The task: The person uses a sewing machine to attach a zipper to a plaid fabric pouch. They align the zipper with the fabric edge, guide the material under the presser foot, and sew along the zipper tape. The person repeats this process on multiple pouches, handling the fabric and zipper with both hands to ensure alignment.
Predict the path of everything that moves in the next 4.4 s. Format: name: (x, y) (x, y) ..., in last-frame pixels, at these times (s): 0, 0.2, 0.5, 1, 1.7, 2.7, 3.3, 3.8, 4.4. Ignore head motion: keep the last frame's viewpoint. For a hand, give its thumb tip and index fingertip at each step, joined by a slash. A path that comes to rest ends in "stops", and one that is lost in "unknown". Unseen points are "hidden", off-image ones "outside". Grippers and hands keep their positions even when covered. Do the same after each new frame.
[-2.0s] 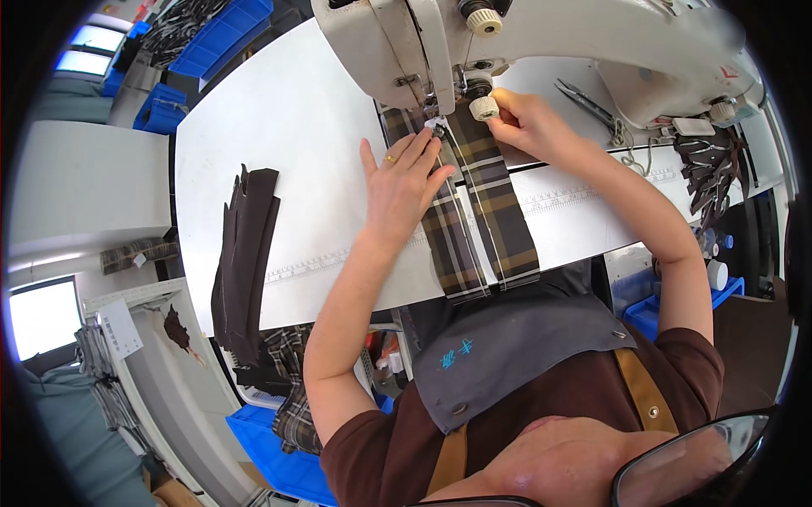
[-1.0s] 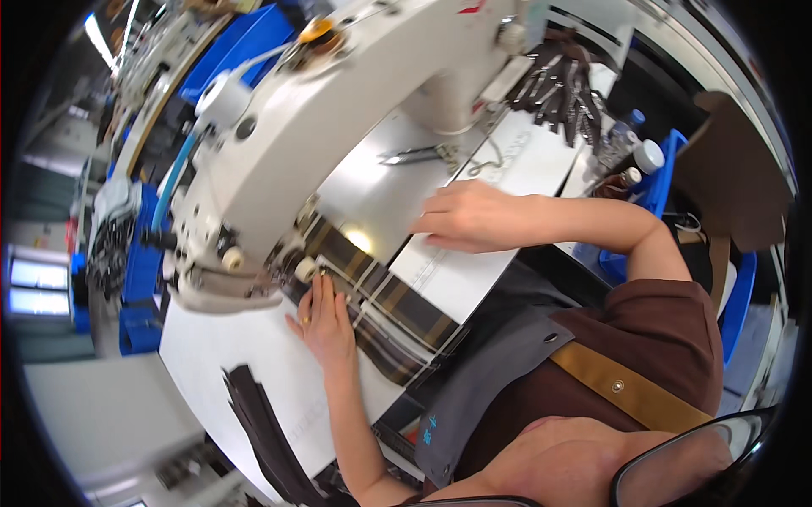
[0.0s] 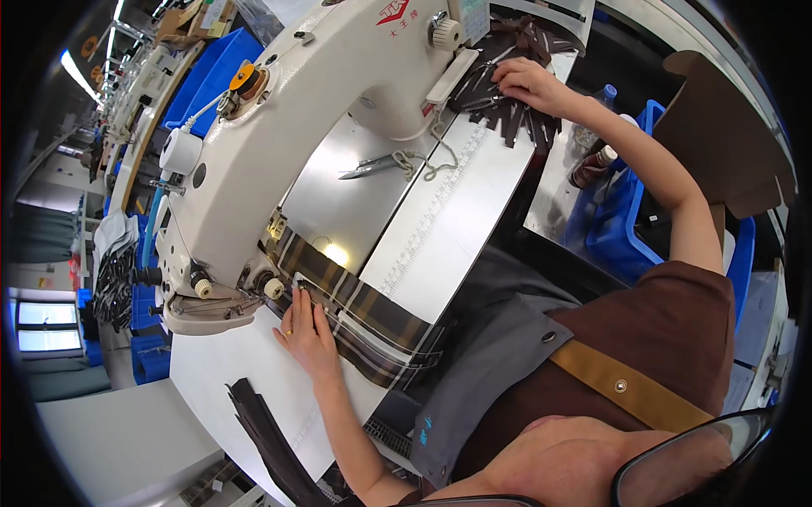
plaid fabric pouch panel: (365, 317) (350, 308) (350, 308) (350, 308) (350, 308) (367, 328) (375, 326) stops
brown metal-toothed zipper: (497, 99) (486, 117) (438, 335) (434, 381) (383, 358) (373, 319) stops
left hand: (318, 309)/(304, 293) (358, 310)/(339, 283) (427, 374)/(435, 362) (430, 401)/(433, 393) (411, 385)/(422, 366) (311, 303)/(305, 293) (315, 303)/(308, 292) (319, 305)/(312, 289) (317, 309)/(311, 288)
right hand: (504, 92)/(502, 89) (490, 155)/(480, 155) (436, 318)/(453, 278) (424, 390)/(425, 372) (407, 356)/(345, 348) (345, 286)/(330, 289) (334, 285)/(320, 288) (334, 285)/(321, 284) (338, 281)/(319, 279)

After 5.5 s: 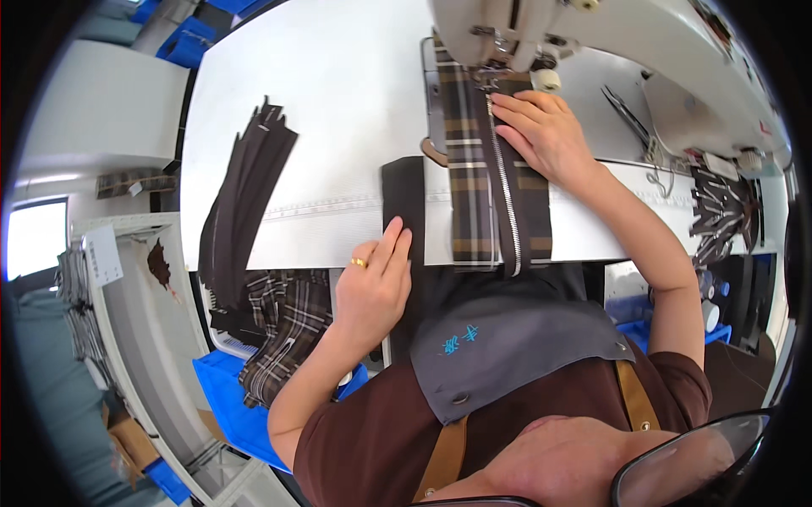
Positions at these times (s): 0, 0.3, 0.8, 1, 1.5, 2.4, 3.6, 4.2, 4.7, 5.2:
plaid fabric pouch panel: (472, 180) (474, 183) (532, 196) (533, 194) (534, 193) (537, 200) (533, 177) (530, 177) (532, 178) (536, 181)
dark brown lining strip: (406, 247) (410, 251) (463, 193) (462, 194) (458, 192) (456, 194) (456, 191) (453, 193) (462, 194) (468, 192)
left hand: (388, 260)/(398, 235) (392, 244)/(414, 206) (459, 142)/(485, 113) (465, 139)/(490, 113) (460, 133)/(484, 109) (451, 137)/(482, 114) (461, 134)/(487, 104) (472, 141)/(481, 104) (471, 140)/(488, 101) (473, 153)/(494, 113)

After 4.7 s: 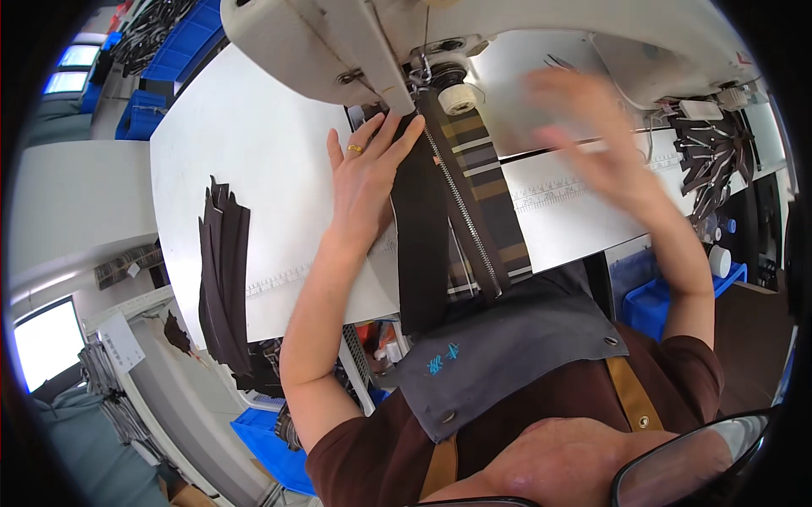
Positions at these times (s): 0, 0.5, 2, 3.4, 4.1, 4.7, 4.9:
plaid fabric pouch panel: (487, 190) (492, 195) (493, 197) (491, 198) (497, 204) stops
brown metal-toothed zipper: (461, 207) (466, 205) (468, 208) (471, 204) (474, 216) (467, 220) (462, 217)
left hand: (416, 163)/(419, 118) (422, 176)/(429, 129) (427, 175)/(432, 131) (448, 290)/(456, 270) stops
right hand: (550, 127)/(537, 96) (453, 142)/(432, 110) (456, 135)/(431, 114) (505, 295)/(476, 289) (515, 303)/(498, 299) (501, 314)/(483, 308) (493, 315)/(478, 306)

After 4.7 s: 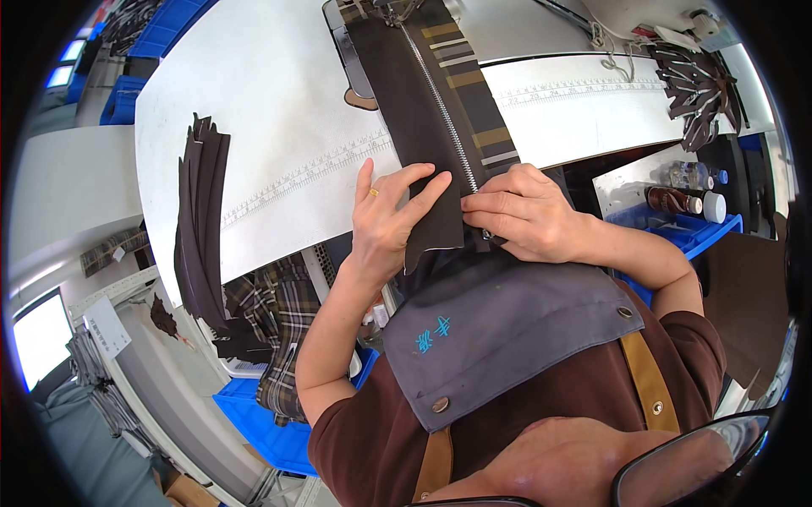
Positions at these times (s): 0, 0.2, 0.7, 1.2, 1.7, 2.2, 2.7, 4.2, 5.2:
plaid fabric pouch panel: (480, 112) (479, 112) (472, 97) (469, 97) (469, 96) (468, 97) (467, 89) (447, 132) (431, 99)
brown metal-toothed zipper: (452, 124) (446, 125) (442, 110) (441, 114) (438, 110) (438, 109) (436, 101) (411, 43) (403, 32)
dark brown lining strip: (416, 127) (415, 130) (414, 120) (418, 132) (415, 123) (417, 125) (415, 122) (379, 39) (369, 30)
left hand: (432, 210)/(445, 175) (436, 210)/(446, 176) (397, 179)/(429, 154) (416, 70)/(418, 43) (381, 62)/(412, 39) (411, 91)/(400, 59) (406, 83)/(399, 63) (409, 84)/(404, 57) (386, 57)/(398, 39)
right hand: (495, 228)/(475, 215) (486, 231)/(469, 216) (494, 205)/(470, 185) (492, 204)/(469, 190) (494, 205)/(468, 190) (498, 207)/(469, 191) (491, 192)/(463, 175) (437, 78)/(421, 58) (444, 39)/(431, 27)

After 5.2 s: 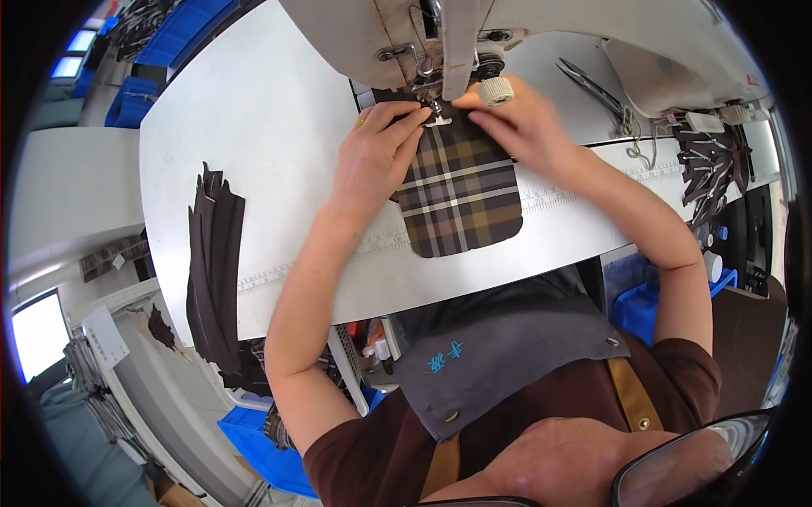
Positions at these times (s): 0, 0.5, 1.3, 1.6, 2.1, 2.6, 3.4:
plaid fabric pouch panel: (457, 184) (457, 182) (455, 186) (455, 186) (419, 144) (433, 156) (435, 159)
left hand: (412, 130)/(427, 111) (409, 128)/(429, 110) (415, 128)/(420, 113) (416, 114)/(411, 105) (401, 109)/(404, 99) (403, 106)/(404, 101) (415, 117)/(414, 110)
right hand: (475, 116)/(463, 101) (463, 79)/(454, 92) (449, 119)/(446, 110) (460, 126)/(446, 103) (412, 193)/(410, 180) (465, 212)/(454, 198) (467, 211)/(453, 197)

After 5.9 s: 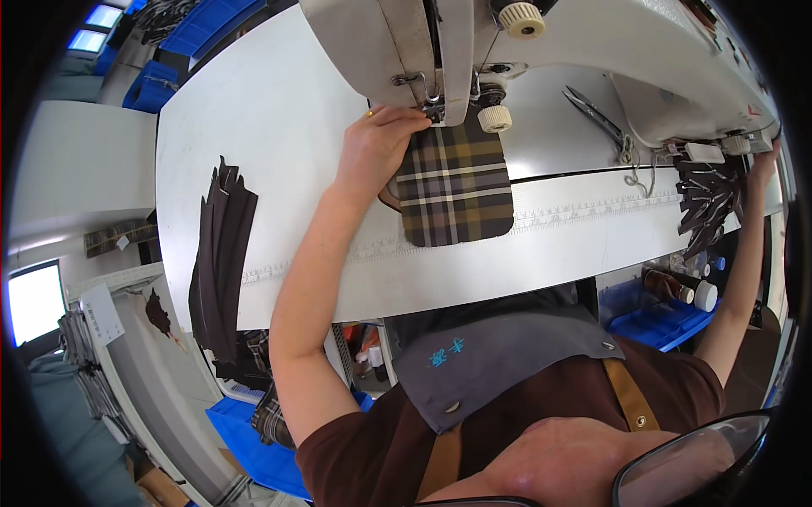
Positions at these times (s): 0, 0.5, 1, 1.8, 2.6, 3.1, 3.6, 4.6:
plaid fabric pouch panel: (452, 177) (453, 174) (451, 164) (334, 212) (424, 222) (426, 230) (436, 215) (433, 223)
brown metal-toothed zipper: hidden hidden hidden (333, 233) (454, 217) (461, 242) (473, 228) (472, 232)
dark brown lining strip: hidden hidden hidden (353, 255) (491, 233) (490, 243) (502, 233) (503, 238)
left hand: (409, 126)/(426, 119) (410, 128)/(425, 123) (360, 65)/(362, 56) (284, 310)/(310, 285) (491, 297)/(494, 244) (418, 164)/(436, 147) (416, 124)/(411, 109) (434, 163)/(432, 137)

